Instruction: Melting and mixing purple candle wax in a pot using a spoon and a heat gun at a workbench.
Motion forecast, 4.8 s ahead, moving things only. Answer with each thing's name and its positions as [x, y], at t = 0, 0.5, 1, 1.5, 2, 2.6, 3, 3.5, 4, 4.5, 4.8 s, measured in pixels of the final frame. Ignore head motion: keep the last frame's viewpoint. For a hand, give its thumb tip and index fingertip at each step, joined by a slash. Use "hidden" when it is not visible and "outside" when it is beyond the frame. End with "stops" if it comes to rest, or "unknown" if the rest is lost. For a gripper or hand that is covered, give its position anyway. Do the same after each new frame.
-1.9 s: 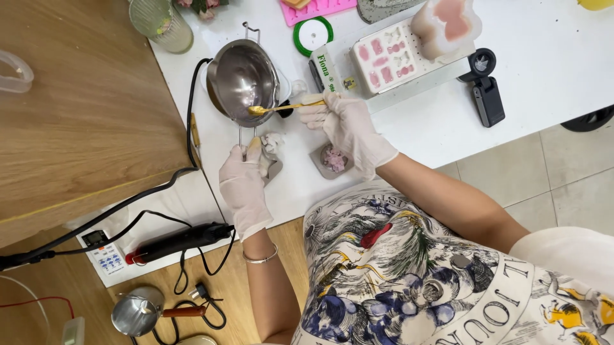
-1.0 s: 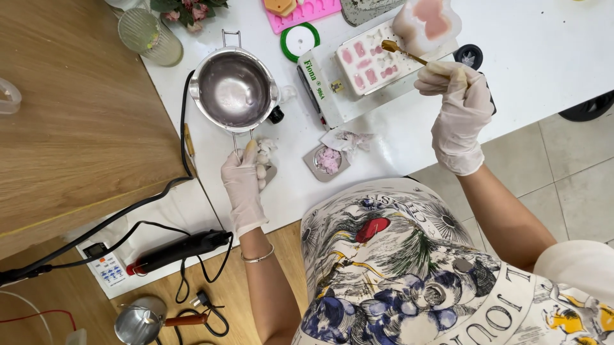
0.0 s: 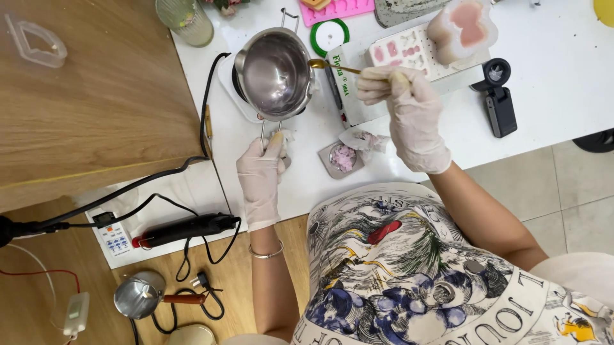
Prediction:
steel melting pot with wire handle: [274, 73] [266, 75] [277, 86] [269, 89] [262, 88] [261, 86] [261, 88] [251, 82] [246, 80] [252, 72] [252, 72]
small gold spoon: [343, 68] [305, 73] [308, 113] [375, 82] [440, 64] [439, 62] [434, 66] [375, 76] [280, 93] [276, 84] [276, 84]
left hand: [280, 137]/[281, 153] [267, 159]/[262, 145] [275, 160]/[264, 177] [265, 154]/[265, 170] [263, 151]/[262, 168] [262, 150]/[262, 165] [262, 151]/[261, 166] [263, 138]/[268, 150] [270, 135]/[269, 135] [269, 145]/[255, 138] [272, 154]/[237, 143]
right hand: [399, 78]/[377, 74] [357, 74]/[335, 78] [353, 100]/[333, 110] [437, 76]/[409, 82] [503, 62]/[472, 70] [481, 79]/[460, 78] [465, 89]/[453, 86] [430, 102]/[402, 94] [290, 90]/[280, 88] [335, 128]/[323, 107] [419, 151]/[408, 144]

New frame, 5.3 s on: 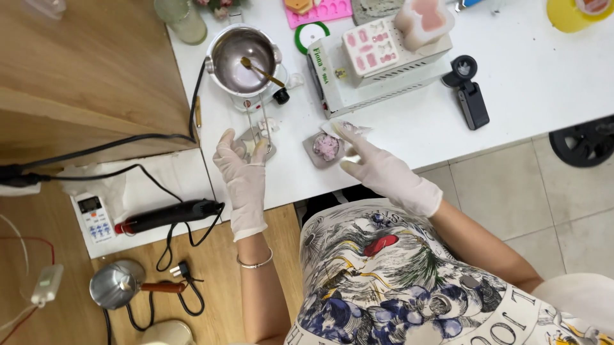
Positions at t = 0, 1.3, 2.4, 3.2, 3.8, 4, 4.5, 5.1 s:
small gold spoon: [263, 73] [255, 70] [387, 140] [387, 128] [388, 127] [388, 127] [391, 130] [384, 131]
crumpled stained tissue: [349, 129] [349, 129] [349, 129] [349, 129] [349, 132] [354, 133] [350, 150] [350, 150]
left hand: [267, 145]/[231, 131] [270, 188]/[246, 180] [246, 141]/[209, 125] [255, 167]/[233, 157] [251, 155]/[225, 140] [268, 145]/[249, 133] [306, 147]/[301, 132] [312, 152]/[301, 147]
right hand: [344, 167]/[337, 125] [266, 89]/[256, 59] [423, 148]/[410, 146] [411, 134]/[411, 123] [355, 137]/[345, 128] [363, 144]/[361, 132] [401, 140]/[406, 124] [395, 136]/[400, 133]

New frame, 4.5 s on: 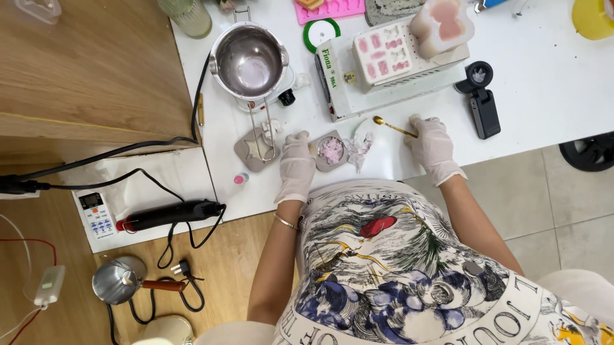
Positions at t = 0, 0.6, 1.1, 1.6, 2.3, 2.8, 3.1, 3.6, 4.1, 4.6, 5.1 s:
small gold spoon: [397, 128] [390, 129] [401, 123] [317, 97] [248, 58] [237, 56] [235, 44] [239, 64] [249, 34] [256, 45] [248, 43]
grey square mold with round cavity: [329, 151] [326, 155] [323, 151] [271, 112] [216, 52] [222, 49] [216, 47] [225, 44] [214, 33] [210, 36] [211, 40]
clump of purple wax pieces: [332, 150] [329, 153] [325, 148] [266, 111] [210, 68] [206, 80] [202, 76] stops
left hand: [311, 149]/[305, 133] [316, 154]/[305, 149] [307, 152]/[306, 154] [248, 123]/[248, 118] [201, 50]/[199, 36] [200, 51]/[198, 38] [192, 48]/[191, 37] [198, 47]/[201, 33] [200, 40]/[196, 11] [189, 36]/[183, 14] [190, 36]/[184, 20]
right hand: [407, 138]/[412, 122] [401, 134]/[406, 131] [410, 137]/[412, 137] [346, 112]/[335, 100] [283, 67]/[258, 51] [275, 64]/[248, 52] [263, 63]/[254, 49] [254, 73]/[248, 67] [273, 40]/[262, 28] [274, 53]/[272, 51] [269, 46]/[259, 35]

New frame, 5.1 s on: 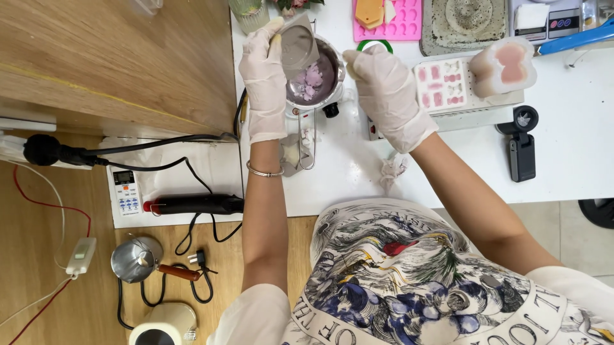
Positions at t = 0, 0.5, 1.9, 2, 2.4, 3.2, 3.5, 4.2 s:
small gold spoon: [336, 55] [317, 69] [323, 56] [323, 51] [317, 58] [322, 64] [333, 82] [329, 69]
grey square mold with round cavity: [296, 45] [292, 38] [297, 42] [298, 43] [304, 38] [285, 98] [341, 180] [351, 174]
left hand: [279, 38]/[278, 23] [271, 37]/[270, 27] [272, 38]/[271, 30] [272, 39]/[273, 30] [279, 35]/[281, 26] [262, 97]/[259, 84] [326, 171]/[325, 158] [344, 178]/[338, 166]
right hand: [356, 61]/[351, 49] [337, 88]/[334, 80] [345, 67]/[337, 66] [352, 59]/[340, 49] [340, 69]/[338, 66] [329, 65]/[332, 65] [345, 78]/[348, 77] [340, 65]/[346, 68]

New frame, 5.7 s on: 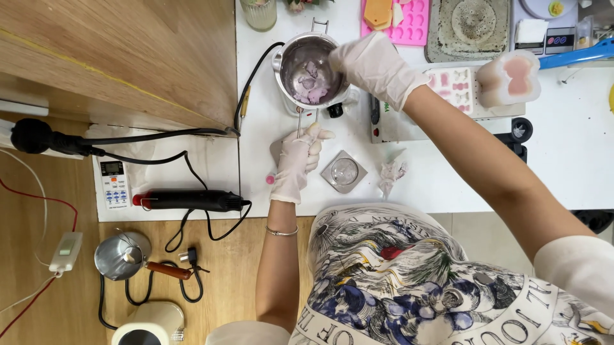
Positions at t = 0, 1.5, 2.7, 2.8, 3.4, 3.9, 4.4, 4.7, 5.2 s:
steel melting pot with wire handle: [313, 71] [325, 64] stops
small gold spoon: [328, 65] [340, 86] stops
clump of purple wax pieces: [311, 86] [321, 78] stops
black heat gun with red nozzle: [188, 199] [186, 204] [484, 214] [507, 102] [440, 8] [406, 16] [380, 36] stops
left hand: [316, 124]/[329, 137] [217, 189]/[210, 182] [394, 209]/[374, 171] [299, 196]/[277, 181] [344, 108]/[319, 65] [332, 167]/[307, 186] [340, 167]/[266, 131] [341, 166]/[277, 126] [344, 160]/[287, 118]
right hand: [338, 64]/[338, 55] [376, 100]/[371, 84] [544, 134]/[508, 110] outside/[585, 24] outside outside [427, 2]/outside stops

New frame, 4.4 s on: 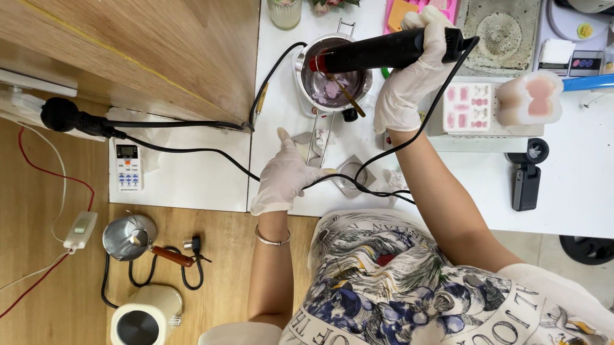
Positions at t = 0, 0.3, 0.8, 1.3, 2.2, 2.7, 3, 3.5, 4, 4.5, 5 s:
left hand: [340, 172]/[272, 131] [341, 171]/[283, 128] [344, 166]/[293, 121] [343, 162]/[298, 121] [341, 157]/[318, 145] [308, 142]/[288, 117] [287, 133]/[270, 101] [279, 129]/[270, 97] stops
right hand: [434, 24]/[430, 13] [435, 26]/[430, 15] [434, 25]/[427, 13] [447, 25]/[436, 16] [432, 13]/[413, 17] [437, 24]/[425, 24] [440, 29]/[435, 20] [435, 37]/[432, 26] [433, 37]/[435, 28] [433, 38]/[433, 29] [430, 37]/[428, 27]

